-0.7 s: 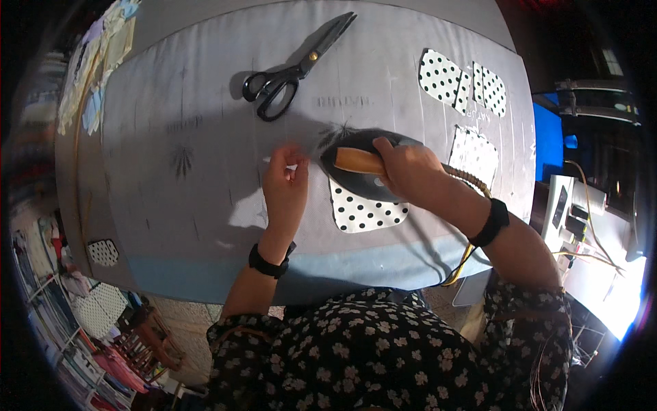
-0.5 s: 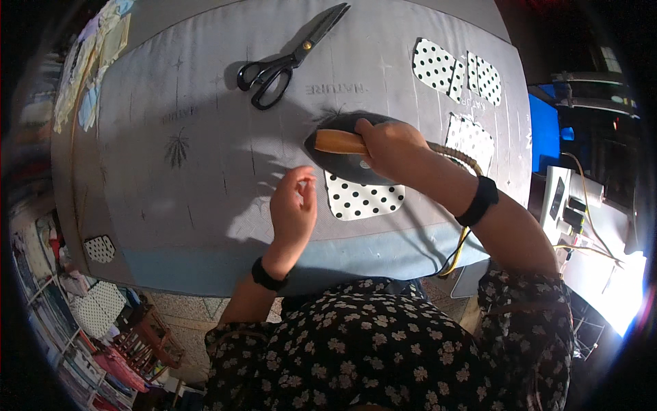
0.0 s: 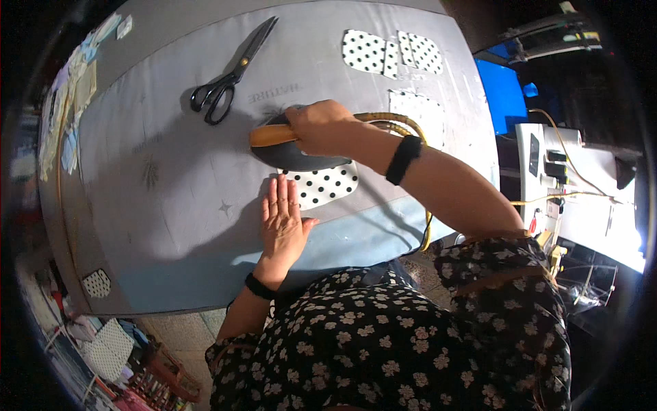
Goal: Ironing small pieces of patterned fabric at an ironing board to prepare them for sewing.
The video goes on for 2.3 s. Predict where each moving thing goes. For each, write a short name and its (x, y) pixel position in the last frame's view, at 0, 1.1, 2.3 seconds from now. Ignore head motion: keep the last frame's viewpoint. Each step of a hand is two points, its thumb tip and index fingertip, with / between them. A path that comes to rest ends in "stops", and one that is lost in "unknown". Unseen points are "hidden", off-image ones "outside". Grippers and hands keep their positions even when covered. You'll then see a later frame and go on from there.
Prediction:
black steam iron with orange handle: (296, 140) (322, 135) (322, 135)
left hand: (315, 220)/(291, 180) (402, 258)/(400, 232) (416, 255)/(409, 236)
right hand: (303, 135)/(299, 126) (440, 162)/(432, 158) (424, 135)/(427, 142)

